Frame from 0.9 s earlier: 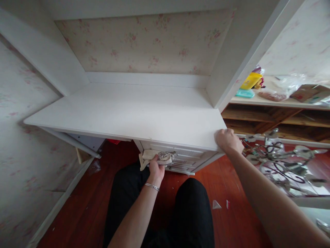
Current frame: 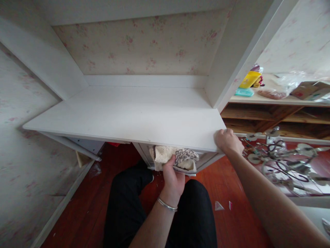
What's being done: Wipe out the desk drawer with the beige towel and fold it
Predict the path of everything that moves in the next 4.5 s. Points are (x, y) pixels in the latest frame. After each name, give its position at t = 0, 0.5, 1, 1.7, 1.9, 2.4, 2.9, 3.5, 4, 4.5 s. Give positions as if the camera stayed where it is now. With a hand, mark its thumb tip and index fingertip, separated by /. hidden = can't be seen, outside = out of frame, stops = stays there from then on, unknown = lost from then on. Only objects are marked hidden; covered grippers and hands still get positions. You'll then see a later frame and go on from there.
beige patterned towel: (174, 158) (200, 165) (179, 165) (152, 155) (165, 157) (210, 166) (183, 166) (139, 158) (154, 116) (155, 117)
left hand: (174, 155)/(172, 149) (200, 162)/(203, 160) (179, 163)/(179, 161) (152, 153)/(153, 148) (164, 155)/(165, 150) (206, 162)/(211, 158) (182, 164)/(183, 162) (136, 157)/(133, 150) (148, 128)/(158, 119) (150, 129)/(158, 116)

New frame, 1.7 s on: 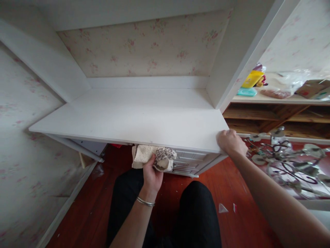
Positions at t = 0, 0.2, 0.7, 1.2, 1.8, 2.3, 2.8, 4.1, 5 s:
beige patterned towel: (154, 156) (167, 158) (213, 168) (185, 167) (141, 160) (156, 118) (157, 118) (154, 118) (154, 118)
left hand: (155, 154)/(155, 150) (166, 157)/(167, 152) (210, 163)/(215, 160) (185, 166)/(186, 163) (138, 159)/(135, 152) (150, 129)/(160, 120) (152, 131)/(160, 117) (123, 124)/(121, 121) (122, 125)/(121, 121)

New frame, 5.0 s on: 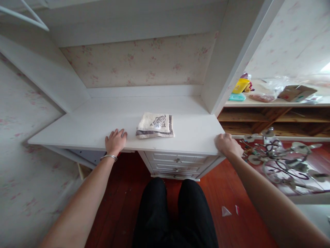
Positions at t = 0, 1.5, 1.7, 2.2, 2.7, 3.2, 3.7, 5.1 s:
wooden desk drawer with white front: (178, 158) (178, 158) (178, 158) (182, 159) (179, 159) (183, 175) (185, 183) hidden
left hand: (125, 133)/(124, 130) (126, 133)/(124, 130) (122, 134)/(122, 131) (183, 168)/(184, 160) (183, 166)/(183, 166) (182, 204)/(185, 203) (180, 223)/(184, 222) unknown
right hand: (221, 134)/(224, 138) (221, 135)/(223, 137) (222, 135)/(224, 137) (222, 135)/(223, 138) (221, 135)/(223, 138) (221, 135)/(224, 137) (222, 135)/(224, 137) (146, 137)/(149, 124)

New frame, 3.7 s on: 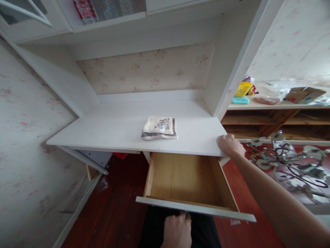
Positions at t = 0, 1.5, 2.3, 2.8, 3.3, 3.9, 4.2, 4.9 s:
beige patterned towel: (160, 127) (160, 127) (167, 166) (168, 169) (194, 171) (205, 213) (199, 210) (166, 186)
wooden desk drawer with white front: (189, 183) hidden hidden (185, 197) (186, 201) (185, 199) stops
right hand: (224, 137)/(227, 139) (151, 138)/(153, 126) (170, 177)/(161, 167) (168, 180)/(158, 168) (202, 179)/(188, 169) (215, 225)/(202, 219) (204, 224)/(194, 218) (161, 198)/(158, 191)

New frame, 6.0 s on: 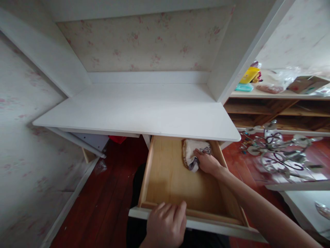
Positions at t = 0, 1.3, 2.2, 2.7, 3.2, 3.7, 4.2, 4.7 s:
beige patterned towel: (195, 153) (165, 177) (156, 163) (164, 147) (181, 141) (186, 155) (194, 155) (209, 170)
left hand: (182, 212)/(186, 203) (159, 205)/(166, 198) (154, 205)/(160, 200) (156, 201)/(160, 197) (156, 203)/(160, 198) stops
right hand: (204, 161)/(195, 152) (164, 187)/(161, 179) (155, 157)/(154, 156) (164, 144)/(161, 142) (178, 136)/(180, 129) (188, 149)/(186, 148) (195, 157)/(190, 160) (219, 173)/(212, 174)

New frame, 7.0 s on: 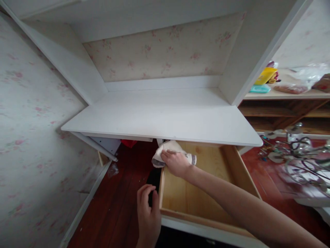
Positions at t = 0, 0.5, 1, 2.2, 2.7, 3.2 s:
beige patterned towel: (171, 154) (171, 200) (255, 221) (226, 154) (257, 199) (319, 197)
wooden desk drawer with white front: (205, 187) (205, 187) (205, 185) (207, 186) (205, 182) (205, 172)
left hand: (153, 192)/(154, 188) (148, 187)/(147, 186) (182, 197)/(186, 197) (183, 202)/(188, 199) (183, 206)/(191, 201) (191, 197)/(196, 191)
right hand: (167, 162)/(162, 158) (185, 222)/(175, 218) (325, 242)/(256, 201) (222, 154)/(210, 152) (279, 222)/(239, 201) outside/(320, 178)

